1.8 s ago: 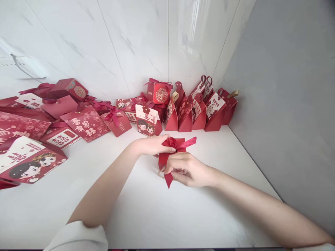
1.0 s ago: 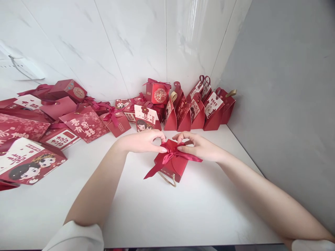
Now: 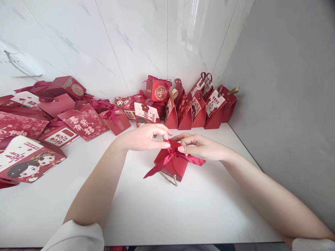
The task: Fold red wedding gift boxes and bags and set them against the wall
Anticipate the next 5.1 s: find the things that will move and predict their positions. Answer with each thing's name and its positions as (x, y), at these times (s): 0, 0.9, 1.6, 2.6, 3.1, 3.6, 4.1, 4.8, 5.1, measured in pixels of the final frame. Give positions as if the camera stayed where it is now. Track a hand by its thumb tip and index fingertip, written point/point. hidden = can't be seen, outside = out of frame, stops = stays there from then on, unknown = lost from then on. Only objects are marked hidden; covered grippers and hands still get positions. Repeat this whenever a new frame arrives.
red gift box with ribbon bow and gold rope handles: (172, 161) (170, 156) (168, 153) (173, 134) (174, 134) (174, 134) (170, 134) stops
left hand: (173, 146)/(166, 148) (166, 148)/(156, 152) (157, 165)/(167, 127) (163, 133)/(168, 125) (162, 131)/(168, 127) (160, 130)/(167, 126) (158, 125)/(168, 128) stops
right hand: (177, 149)/(190, 157) (177, 145)/(187, 155) (179, 145)/(176, 127) (185, 133)/(177, 123) (185, 132)/(177, 123) (186, 132)/(177, 122) (183, 132)/(177, 126) stops

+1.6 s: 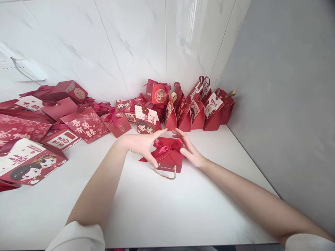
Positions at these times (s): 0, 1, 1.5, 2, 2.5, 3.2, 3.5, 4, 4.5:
red gift box with ribbon bow and gold rope handles: (167, 155) (173, 136) (174, 136) (173, 136) (170, 136) (170, 136) (170, 136) (171, 133) (170, 133)
left hand: (157, 166)/(167, 129) (163, 135)/(168, 127) (162, 133)/(168, 129) (161, 132)/(167, 128) (158, 128)/(168, 130) (159, 125)/(170, 130) (159, 126)/(169, 131) (159, 125)/(165, 125) (156, 125)/(164, 125)
right hand: (179, 146)/(176, 130) (185, 135)/(177, 125) (185, 134)/(177, 125) (185, 134)/(177, 124) (182, 134)/(177, 128) (183, 134)/(177, 129) (182, 134)/(177, 129) (189, 136)/(175, 129) (185, 134)/(174, 130)

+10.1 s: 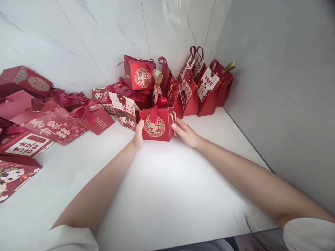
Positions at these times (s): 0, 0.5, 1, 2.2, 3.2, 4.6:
red gift box with ribbon bow and gold rope handles: (158, 124) (157, 124) (157, 123) (157, 123) (157, 123) (166, 124)
left hand: (141, 118)/(150, 118) (141, 118)/(150, 118) (141, 117)/(151, 118) (141, 117)/(151, 118) (140, 117)/(151, 117) (163, 149)/(146, 111)
right hand: (171, 124)/(167, 124) (171, 124)/(166, 124) (171, 124)/(166, 123) (171, 124)/(166, 122) (171, 124)/(166, 122) (180, 119)/(170, 116)

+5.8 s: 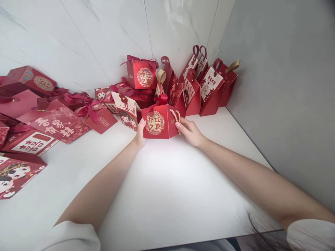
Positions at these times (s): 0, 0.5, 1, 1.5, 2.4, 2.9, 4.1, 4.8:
right hand: (175, 123)/(174, 128) (175, 122)/(175, 129) (175, 121)/(177, 129) (176, 120)/(179, 129) (176, 119)/(174, 128) (176, 119)/(173, 127) (178, 123)/(170, 125) (184, 118)/(168, 127)

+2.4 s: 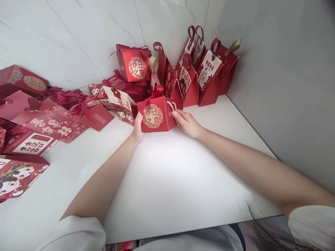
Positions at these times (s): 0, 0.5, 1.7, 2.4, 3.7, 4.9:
red gift box with ribbon bow and gold rope handles: (157, 114) (156, 114) (150, 112) (155, 111) (160, 112) (161, 112)
left hand: (138, 109)/(147, 107) (138, 110)/(147, 107) (129, 110)/(144, 107) unknown
right hand: (172, 111)/(171, 121) (172, 111)/(170, 120) (174, 115)/(167, 118) (180, 109)/(164, 120) (179, 105)/(165, 119) (180, 104)/(165, 116)

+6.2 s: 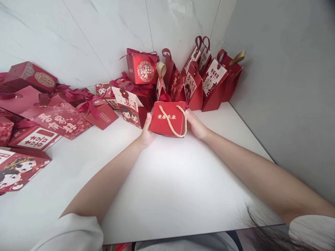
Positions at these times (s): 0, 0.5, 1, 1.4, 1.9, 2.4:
red gift box with ribbon bow and gold rope handles: (168, 119) (167, 120) (166, 120) (165, 120) (163, 128) (166, 124)
left hand: (149, 111)/(163, 110) (147, 111)/(164, 111) (148, 109)/(165, 111) (148, 110)/(163, 112) (150, 118)/(164, 113) (158, 125)/(155, 108)
right hand: (184, 110)/(174, 105) (183, 110)/(172, 109) (182, 110)/(171, 110) (181, 112)/(169, 111) (179, 119)/(171, 108) (183, 124)/(168, 113)

